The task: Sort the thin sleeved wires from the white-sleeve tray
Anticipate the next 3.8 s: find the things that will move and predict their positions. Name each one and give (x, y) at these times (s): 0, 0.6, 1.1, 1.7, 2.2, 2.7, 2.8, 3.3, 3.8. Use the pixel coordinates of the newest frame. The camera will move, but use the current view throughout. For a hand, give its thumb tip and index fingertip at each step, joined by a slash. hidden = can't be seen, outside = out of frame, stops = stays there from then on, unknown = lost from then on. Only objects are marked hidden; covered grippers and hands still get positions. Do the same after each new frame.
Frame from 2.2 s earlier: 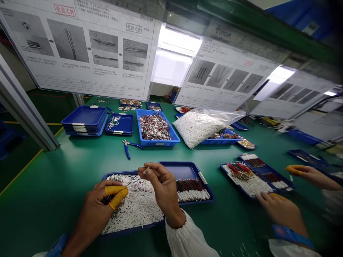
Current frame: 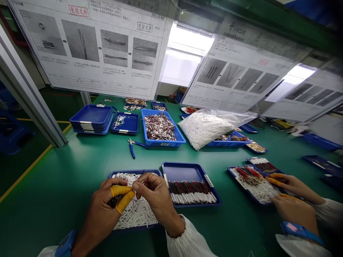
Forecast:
bundle of thin red and black wires: (114, 201) (112, 199) (112, 199) (113, 202) (118, 198) (120, 199) (121, 198) (119, 199) (114, 201)
thin wire pair with white sleeve: (135, 187) (135, 181) (137, 180) (132, 185) (172, 180) (182, 193) (181, 193) hidden hidden
left hand: (130, 194)/(133, 192) (129, 192)/(130, 190) (130, 192)/(130, 186) (125, 191)/(130, 189) (128, 196)/(124, 180) (122, 191)/(120, 179) (123, 190)/(121, 179) (123, 184)/(123, 174) (130, 192)/(134, 183)
right hand: (131, 188)/(135, 186) (132, 183)/(135, 187) (132, 183)/(135, 188) (131, 185)/(132, 184) (168, 180)/(167, 183) (182, 189)/(183, 197) (182, 190)/(182, 195) (155, 191)/(151, 191) (146, 189)/(141, 192)

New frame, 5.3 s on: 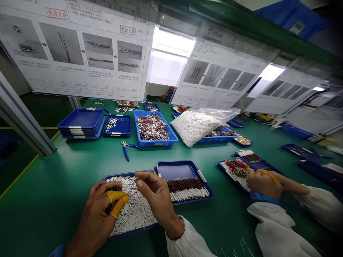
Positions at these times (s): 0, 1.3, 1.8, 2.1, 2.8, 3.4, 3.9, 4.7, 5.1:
thin wire pair with white sleeve: (132, 186) (133, 184) (126, 178) (125, 179) (127, 180) (128, 181) (129, 180) (133, 185) (134, 185)
left hand: (127, 197)/(127, 198) (126, 197)/(125, 197) (120, 191)/(120, 188) (120, 191)/(121, 188) (122, 191)/(122, 189) (122, 192)/(123, 191) (122, 192)/(122, 190) (126, 196)/(125, 195) (126, 196)/(124, 196)
right hand: (137, 181)/(135, 176) (137, 180)/(137, 185) (140, 184)/(136, 184) (138, 184)/(137, 189) (143, 173)/(141, 169) (145, 170)/(146, 171) (140, 175)/(140, 177) (146, 169)/(146, 174) (147, 169)/(147, 174)

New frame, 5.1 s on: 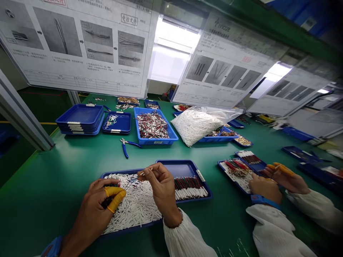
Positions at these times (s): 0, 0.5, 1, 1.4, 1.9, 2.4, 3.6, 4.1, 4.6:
thin wire pair with white sleeve: (132, 183) (131, 183) (133, 184) (133, 186) (133, 186) (133, 185) (125, 188) stops
left hand: (124, 195)/(122, 194) (126, 196)/(121, 196) (127, 197)/(121, 201) (128, 198)/(127, 197) (127, 197)/(126, 196) (126, 196)/(120, 205) (122, 194)/(123, 193) (121, 193)/(122, 188) (120, 194)/(120, 188)
right hand: (145, 167)/(146, 172) (138, 173)/(138, 176) (144, 168)/(145, 173) (141, 167)/(143, 173) (141, 170)/(140, 175) (140, 171)/(134, 174) (124, 186)/(123, 190) (124, 186)/(127, 190) (122, 188)/(126, 191)

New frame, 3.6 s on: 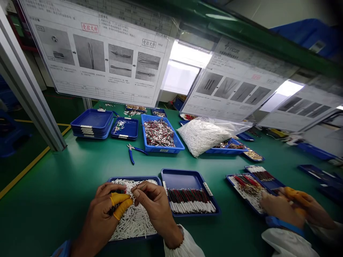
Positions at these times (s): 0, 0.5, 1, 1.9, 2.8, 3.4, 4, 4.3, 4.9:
bundle of thin red and black wires: (114, 208) (112, 207) (111, 208) (118, 209) (114, 201) (116, 207) stops
thin wire pair with white sleeve: (133, 194) (134, 192) (133, 193) (133, 189) (184, 197) hidden hidden hidden hidden
small bunch of red, green and black wires: hidden hidden hidden hidden hidden hidden hidden (121, 210) (140, 201)
left hand: (129, 200)/(131, 199) (129, 199)/(130, 195) (127, 200)/(128, 194) (127, 200)/(127, 192) (121, 196)/(119, 182) (117, 187)/(121, 178) (117, 187)/(121, 179) (119, 190)/(122, 181) (121, 191)/(123, 182)
right hand: (133, 192)/(132, 196) (133, 192)/(135, 196) (131, 194)/(134, 197) (131, 196)/(131, 193) (181, 191)/(184, 205) (157, 201)/(156, 201) (137, 202)/(138, 215) (119, 214)/(124, 210) (149, 193)/(153, 211)

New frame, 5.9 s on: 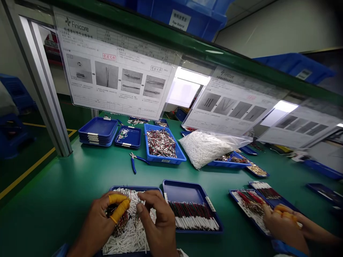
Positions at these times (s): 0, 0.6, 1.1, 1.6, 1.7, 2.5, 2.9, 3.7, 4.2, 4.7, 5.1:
thin wire pair with white sleeve: (130, 196) (137, 202) (136, 205) (134, 200) (135, 199) (134, 200) (134, 198) (135, 199) (135, 199) (135, 199) (140, 201)
left hand: (126, 205)/(129, 201) (129, 211)/(130, 212) (130, 213)/(130, 216) (130, 208)/(128, 209) (130, 209)/(128, 209) (130, 208)/(129, 208) (130, 207)/(129, 207) (131, 209)/(129, 208) (131, 208)/(129, 209) (130, 209)/(128, 208) (132, 214)/(131, 214)
right hand: (139, 204)/(136, 195) (142, 194)/(140, 195) (136, 200)/(136, 194) (148, 192)/(144, 186) (143, 195)/(141, 196) (151, 197)/(148, 200) (153, 197)/(150, 201) (154, 184)/(152, 186) (154, 184)/(152, 186) (147, 189)/(146, 185) (150, 188)/(150, 187)

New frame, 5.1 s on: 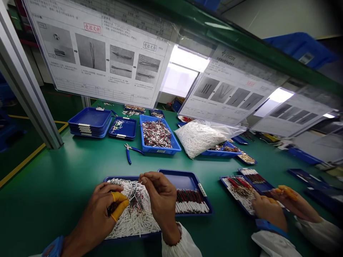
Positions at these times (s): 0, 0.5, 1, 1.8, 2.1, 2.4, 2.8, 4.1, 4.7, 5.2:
thin wire pair with white sleeve: (134, 191) (133, 192) (134, 190) (133, 196) (133, 196) (131, 192) (128, 193) (126, 187) (129, 190) (182, 202)
left hand: (126, 203)/(125, 203) (126, 203)/(125, 203) (126, 202)/(125, 203) (127, 205)/(127, 206) (127, 205)/(127, 206) (125, 198)/(124, 198) (125, 200)/(127, 197) (121, 197)/(124, 194) (124, 204)/(124, 191) (123, 199)/(121, 184)
right hand: (143, 178)/(144, 177) (140, 180)/(139, 178) (144, 177)/(140, 176) (140, 178)/(139, 183) (137, 180)/(137, 185) (146, 177)/(143, 172) (127, 191)/(127, 191) (125, 193)/(125, 189) (131, 189)/(130, 190) (181, 198)/(181, 206)

